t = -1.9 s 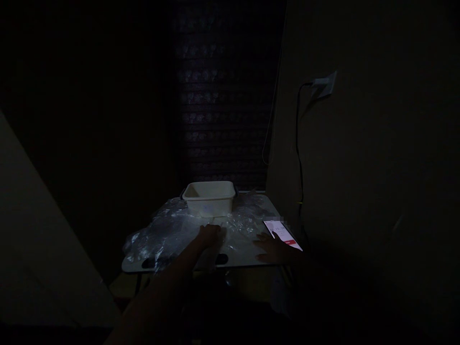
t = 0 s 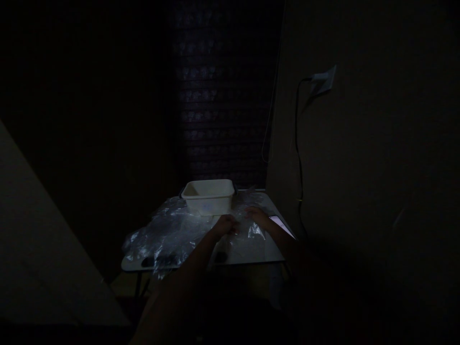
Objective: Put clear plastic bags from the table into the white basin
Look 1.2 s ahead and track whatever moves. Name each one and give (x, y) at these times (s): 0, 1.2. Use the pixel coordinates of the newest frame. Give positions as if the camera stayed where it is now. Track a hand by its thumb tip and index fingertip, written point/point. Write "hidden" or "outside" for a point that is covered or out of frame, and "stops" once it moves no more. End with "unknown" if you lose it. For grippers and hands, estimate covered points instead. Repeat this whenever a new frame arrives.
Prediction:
left hand: (237, 223)/(237, 224) (231, 218)/(229, 216)
right hand: (248, 214)/(242, 213) (253, 229)/(251, 232)

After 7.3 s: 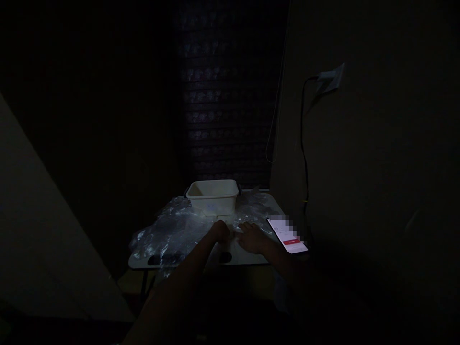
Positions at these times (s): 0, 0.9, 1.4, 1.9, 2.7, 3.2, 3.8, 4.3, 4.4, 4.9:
right hand: (238, 242)/(235, 236) (245, 244)/(236, 241) (250, 241)/(239, 241) (247, 236)/(242, 239) (250, 233)/(245, 235) (244, 239)/(244, 229) (239, 243)/(235, 232) (239, 243)/(235, 231) (238, 243)/(235, 231) (238, 244)/(231, 237)

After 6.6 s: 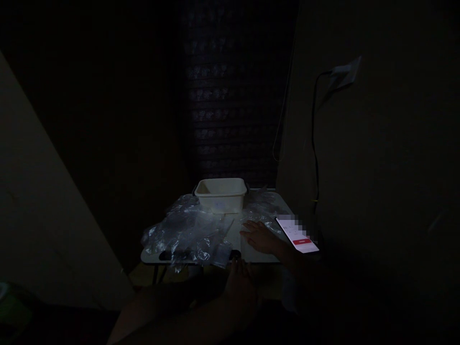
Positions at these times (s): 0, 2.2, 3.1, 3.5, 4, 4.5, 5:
clear plastic bag: (253, 243) (259, 234) stops
left hand: (266, 295)/(251, 268) (267, 261)/(268, 245) (277, 269)/(273, 249) (281, 256)/(274, 241) (268, 249)/(262, 241) (261, 243)/(261, 229) (263, 247)/(256, 236)
right hand: (248, 240)/(241, 234) (279, 234)/(281, 240) (271, 221)/(268, 223) (269, 221)/(265, 221) (265, 229)/(257, 223) (264, 234)/(257, 220) (275, 236)/(267, 237)

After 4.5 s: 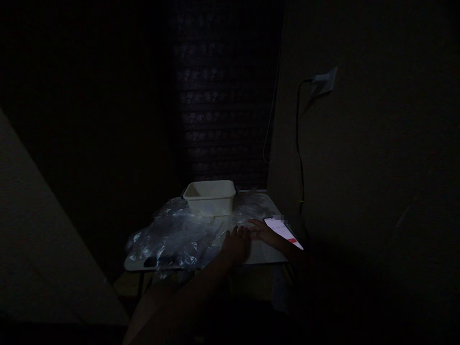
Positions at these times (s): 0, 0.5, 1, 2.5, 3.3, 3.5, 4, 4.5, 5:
left hand: (249, 245)/(249, 231) (251, 249)/(244, 238) (256, 252)/(250, 240) (256, 250)/(252, 238) (258, 248)/(253, 238) (258, 248)/(253, 238) (258, 248)/(253, 238) (234, 251)/(238, 237) (229, 264)/(240, 249)
right hand: (252, 236)/(246, 222) (263, 238)/(256, 239) (262, 241)/(251, 239) (264, 240)/(257, 240) (268, 242)/(257, 242) (269, 241)/(258, 242) (274, 248)/(265, 248) (281, 267)/(262, 248) (263, 261)/(260, 264)

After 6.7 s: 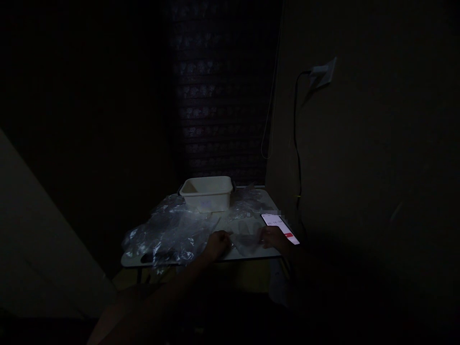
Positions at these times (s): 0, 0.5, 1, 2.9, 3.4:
right hand: (260, 236)/(259, 236) (259, 237)/(254, 236) (260, 239)/(256, 238) (258, 237)/(260, 226) (257, 238)/(262, 224)

